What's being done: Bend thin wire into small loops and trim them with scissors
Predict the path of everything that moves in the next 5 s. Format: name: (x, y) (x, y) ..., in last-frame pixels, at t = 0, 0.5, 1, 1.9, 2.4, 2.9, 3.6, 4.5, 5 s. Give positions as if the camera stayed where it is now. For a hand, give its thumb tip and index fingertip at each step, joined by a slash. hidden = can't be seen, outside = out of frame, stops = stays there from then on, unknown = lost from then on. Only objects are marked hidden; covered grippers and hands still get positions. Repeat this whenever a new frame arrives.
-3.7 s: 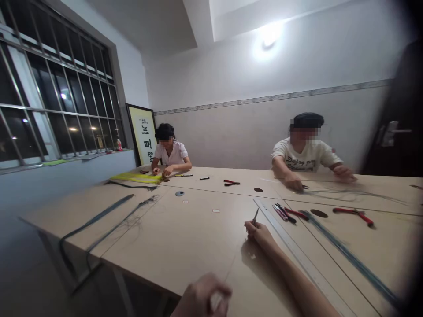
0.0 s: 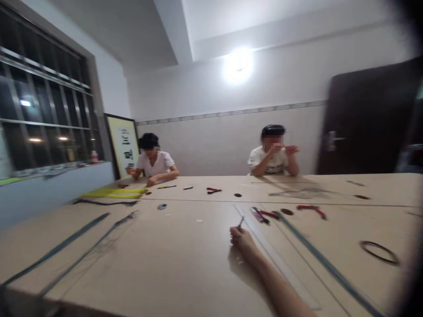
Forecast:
small metal scissors: (240, 226) (239, 226) (241, 226) (231, 224) (228, 225) (223, 227) (219, 238) (231, 231) (193, 226)
small wire hook with thin line: hidden hidden hidden (223, 233) (213, 234) (215, 237) (216, 242) (214, 235) hidden
right hand: (228, 226)/(227, 228) (226, 223)/(225, 224) (228, 226)/(227, 230) (220, 228)/(221, 232) (217, 231)/(220, 239) (215, 235)/(216, 239) (214, 242)/(220, 249) (228, 239)/(235, 244) (197, 238)/(196, 241)

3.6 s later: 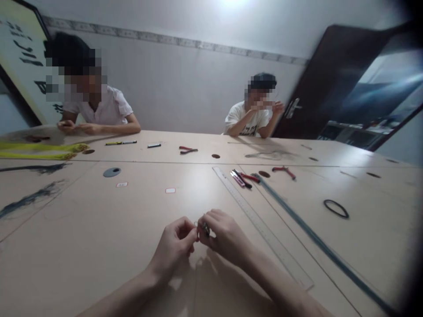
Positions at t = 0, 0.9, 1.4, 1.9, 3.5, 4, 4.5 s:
small metal scissors: (206, 229) (216, 207) (164, 217) (146, 202) (260, 210) stops
clear plastic ruler: (259, 224) (259, 224) (259, 224) (259, 224) (241, 259) hidden hidden
small wire hook with thin line: (196, 226) (194, 220) hidden hidden (193, 220) stops
right hand: (194, 228)/(201, 234) (208, 213)/(216, 217) (168, 229)/(166, 232) (156, 211)/(156, 206) (267, 308)/(259, 293) unknown

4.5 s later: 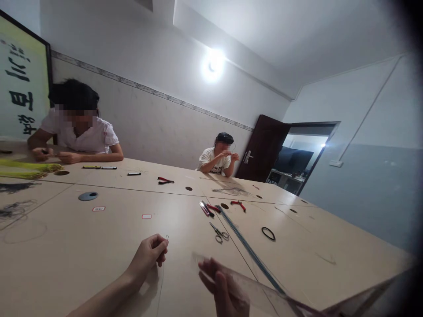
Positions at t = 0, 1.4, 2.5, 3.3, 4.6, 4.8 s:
clear plastic ruler: hidden (205, 217) (197, 199) (191, 204) (203, 219) (204, 219)
small wire hook with thin line: (167, 238) (166, 233) (169, 245) (173, 245) (169, 238) (170, 239)
left hand: (170, 237)/(166, 248) (167, 235)/(166, 244) (172, 243)/(169, 258) (174, 247)/(174, 252) (171, 238)/(168, 246) (171, 239)/(169, 246)

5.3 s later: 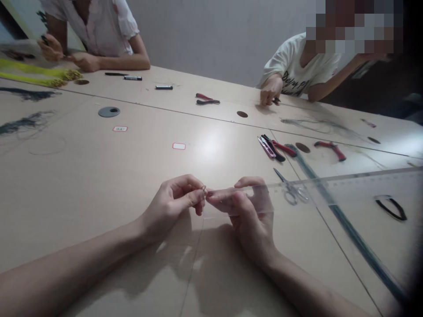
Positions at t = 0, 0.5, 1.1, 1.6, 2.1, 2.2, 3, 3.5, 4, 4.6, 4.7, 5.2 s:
clear plastic ruler: (314, 191) (309, 189) (303, 190) (279, 191) (263, 192) (262, 192) (262, 191) (262, 191) (261, 191) (264, 190) (276, 189) (203, 175)
small wire hook with thin line: (205, 190) (204, 191) (204, 192) (204, 191) (204, 191) (204, 191) (204, 192) (205, 192) (205, 193) (204, 193) (204, 189) (179, 164)
left hand: (209, 191)/(205, 198) (209, 191)/(206, 198) (209, 192)/(204, 201) (209, 191)/(205, 200) (208, 191)/(205, 200) (209, 191)/(206, 200) (209, 193)/(205, 201) (208, 194)/(205, 202) (209, 195)/(206, 201) (208, 195)/(205, 201) (205, 187)/(201, 195) (183, 164)/(180, 173)
right hand: (235, 190)/(240, 189) (238, 190)/(241, 189) (238, 190)/(240, 188) (239, 192)/(241, 188) (239, 192)/(240, 186) (238, 193)/(240, 186) (240, 193)/(239, 186) (241, 193)/(240, 187) (242, 192)/(240, 186) (241, 191)/(239, 185) (242, 190)/(239, 189) (203, 182)/(213, 206)

